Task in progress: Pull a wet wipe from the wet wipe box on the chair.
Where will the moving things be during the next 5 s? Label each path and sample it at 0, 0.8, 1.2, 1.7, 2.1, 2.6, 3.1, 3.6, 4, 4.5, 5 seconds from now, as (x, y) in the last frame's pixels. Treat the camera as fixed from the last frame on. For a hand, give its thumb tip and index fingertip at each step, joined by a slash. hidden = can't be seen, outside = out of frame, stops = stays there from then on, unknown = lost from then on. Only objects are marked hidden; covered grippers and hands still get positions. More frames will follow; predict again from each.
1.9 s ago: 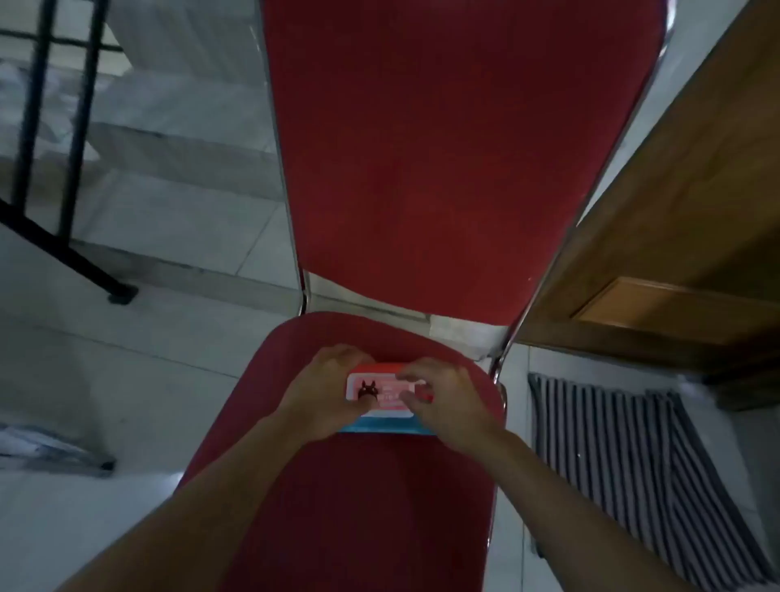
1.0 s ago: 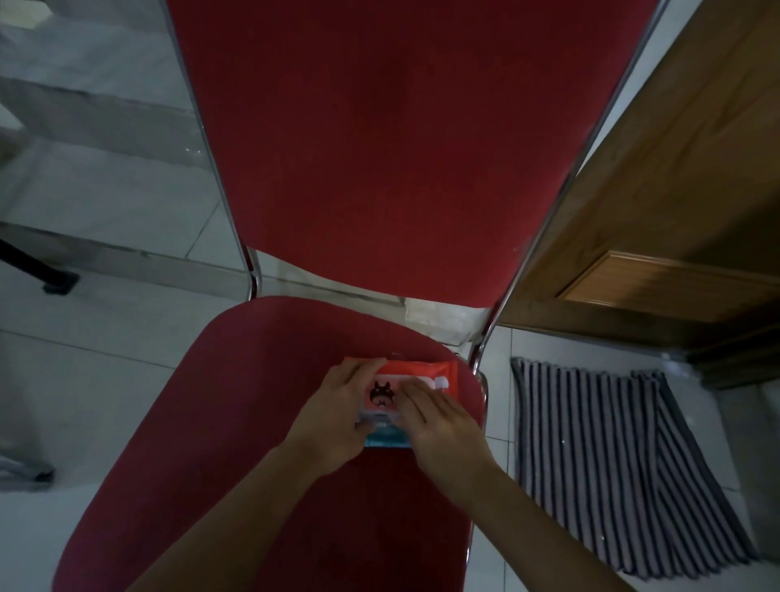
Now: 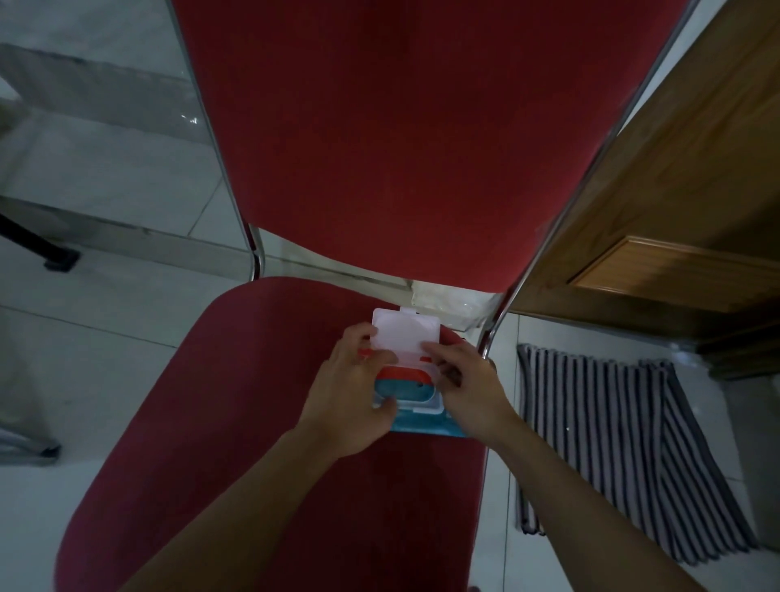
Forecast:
red and blue wet wipe pack: (408, 391) (404, 390) (398, 389) (403, 392) (407, 395) (407, 395) (412, 394) (415, 392) (416, 399) (409, 397) outside
white wet wipe: hidden hidden hidden (396, 378) (400, 369) (415, 347) (433, 339) (483, 390) (484, 419) (477, 428) outside
left hand: (394, 397)/(395, 353) (367, 356)/(381, 370) (362, 359)/(374, 373) (362, 356)/(372, 370) (362, 357)/(372, 371) (363, 356)/(373, 372) (367, 355)/(379, 365) (395, 380)/(376, 337) (412, 410)/(402, 354) (428, 460)/(419, 394) outside
right hand: (436, 372)/(421, 342) (423, 377)/(408, 365) (394, 372)/(389, 376) (408, 355)/(399, 366) (419, 338)/(413, 342) (431, 336)/(424, 334) (471, 305)/(449, 300) (509, 363)/(490, 357) (496, 388)/(466, 384) (490, 403)/(478, 400) outside

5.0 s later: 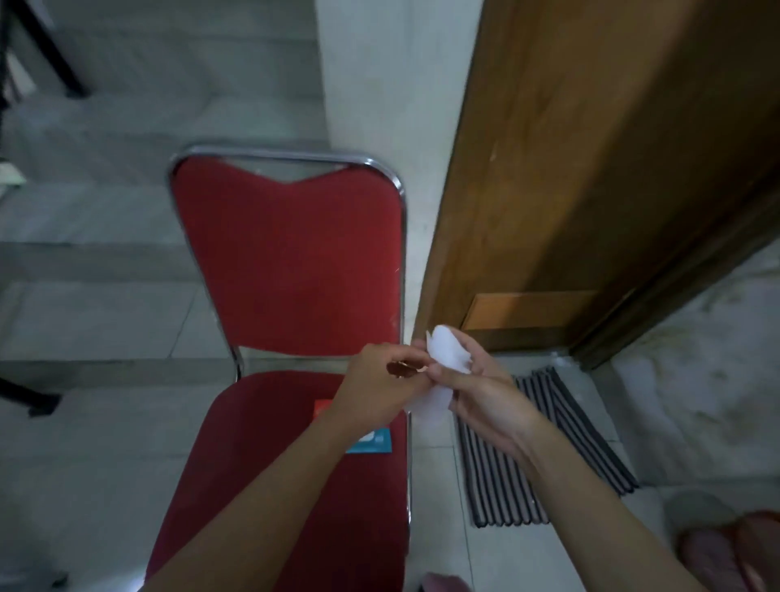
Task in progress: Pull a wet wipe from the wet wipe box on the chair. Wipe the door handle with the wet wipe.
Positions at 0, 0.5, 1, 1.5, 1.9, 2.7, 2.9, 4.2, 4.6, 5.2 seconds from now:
white wet wipe: (442, 364) (721, 185) outside outside outside outside outside hidden hidden outside
left hand: (438, 372)/(441, 365) (755, 151)/(751, 122) outside outside outside outside outside outside stops
right hand: (428, 366)/(432, 329) (772, 199)/(760, 181) outside outside outside outside outside outside outside outside

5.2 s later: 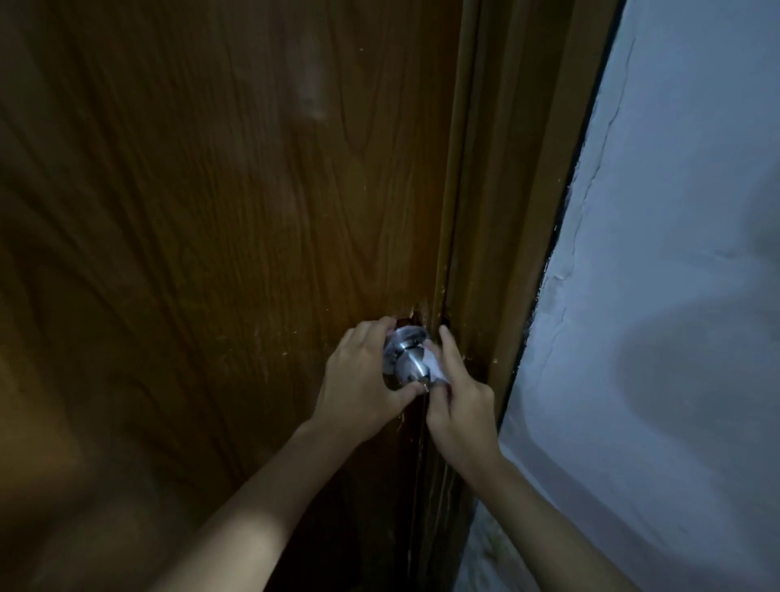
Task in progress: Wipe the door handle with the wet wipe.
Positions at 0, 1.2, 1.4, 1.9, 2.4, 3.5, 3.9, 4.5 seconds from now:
white wet wipe: (434, 364) (462, 386) (414, 361) (432, 398) (428, 367) (433, 370) (429, 401) (393, 361)
left hand: (427, 380)/(399, 311) (425, 386)/(396, 315) (423, 383)/(396, 315) (426, 381)/(398, 311) (427, 382)/(397, 311) (427, 382)/(396, 311) (429, 388)/(397, 310) (387, 360)/(385, 337)
right hand: (433, 378)/(441, 321) (474, 386)/(467, 345) (438, 376)/(424, 338) (429, 408)/(413, 372) (434, 396)/(430, 344) (432, 387)/(418, 343) (433, 408)/(415, 375) (449, 381)/(435, 356)

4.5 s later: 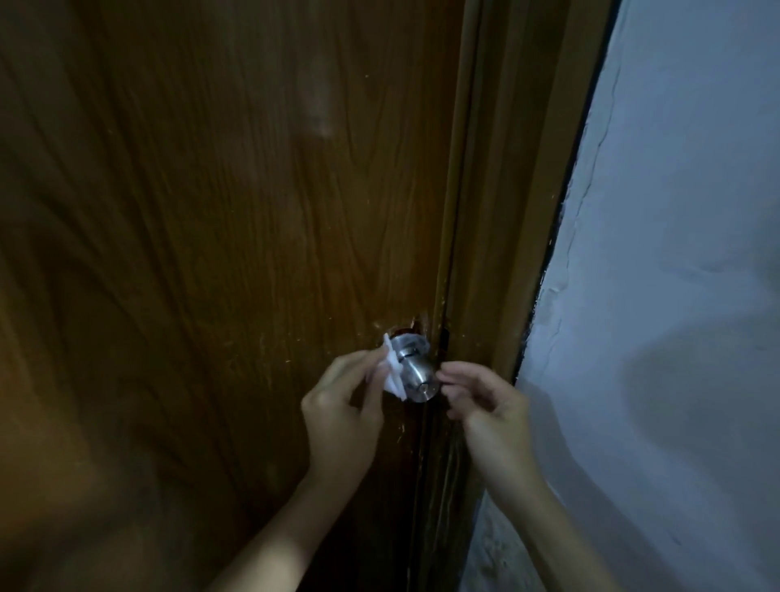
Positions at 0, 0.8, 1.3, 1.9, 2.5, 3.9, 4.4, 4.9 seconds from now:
white wet wipe: (394, 370) (405, 401) (411, 377) (407, 388) (380, 362) (392, 350) (380, 371) (376, 367)
left hand: (387, 368)/(386, 346) (408, 403)/(399, 375) (418, 389)/(409, 365) (415, 397)/(401, 369) (379, 375)/(382, 355) (361, 392)/(384, 363) (356, 402)/(384, 369) (359, 398)/(387, 369)
right hand: (448, 391)/(434, 365) (435, 390)/(436, 368) (432, 388)/(436, 361) (431, 390)/(437, 365) (429, 391)/(436, 367) (420, 392)/(409, 364) stops

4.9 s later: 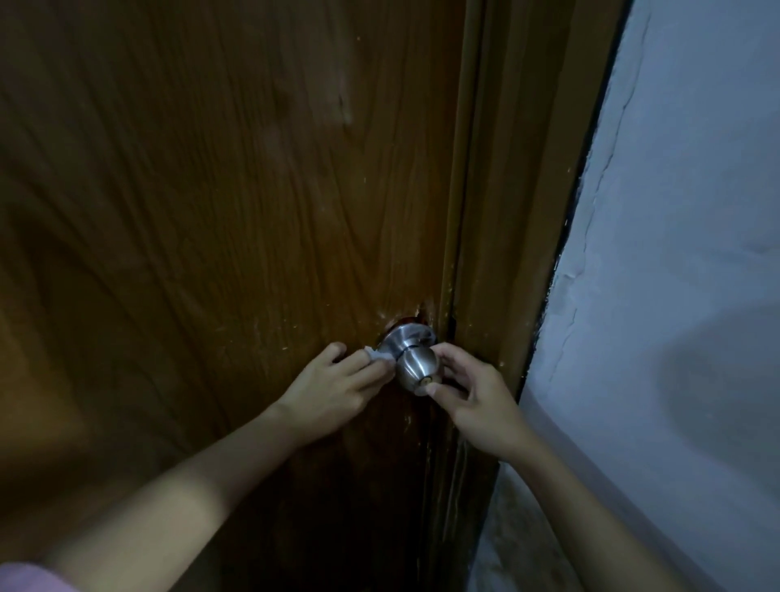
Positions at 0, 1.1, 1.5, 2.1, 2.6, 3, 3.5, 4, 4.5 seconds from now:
white wet wipe: (379, 356) (396, 332) (406, 327) (429, 406) (430, 339) (412, 328) (432, 335) (391, 362) (389, 361)
left hand: (362, 387)/(390, 359) (359, 375)/(392, 349) (377, 376)/(406, 330) (424, 417)/(429, 394) (420, 382)/(387, 323) (428, 378)/(393, 306) (427, 380)/(402, 312) (424, 387)/(396, 311) (390, 354)/(404, 374)
right hand: (422, 383)/(412, 354) (422, 384)/(412, 355) (423, 384)/(413, 353) (428, 418)/(421, 402) (440, 339)/(436, 321) (427, 323)/(420, 321) (420, 341)/(408, 350) (422, 344)/(395, 354) (418, 346)/(385, 371)

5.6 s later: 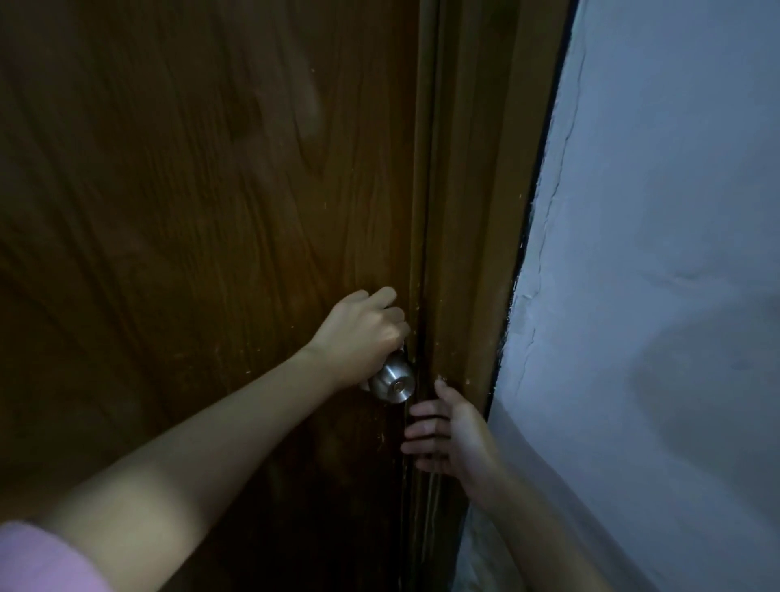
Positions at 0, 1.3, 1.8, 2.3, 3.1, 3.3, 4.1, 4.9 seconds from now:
white wet wipe: hidden (364, 437) (365, 401) (397, 387) (392, 396) (384, 444) (384, 389) (385, 402)
left hand: (386, 356)/(384, 351) (363, 419)/(368, 420) (355, 397)/(359, 387) (370, 384)/(383, 366) (363, 401)/(378, 371) (351, 460)/(367, 452) (358, 417)/(366, 392) (358, 422)/(367, 400)
right hand: (436, 379)/(404, 410) (372, 418)/(360, 425) (428, 388)/(416, 397) (419, 383)/(410, 368) (423, 420)/(413, 429) (422, 435)/(412, 439) (420, 408)/(409, 382) (422, 418)/(409, 392)

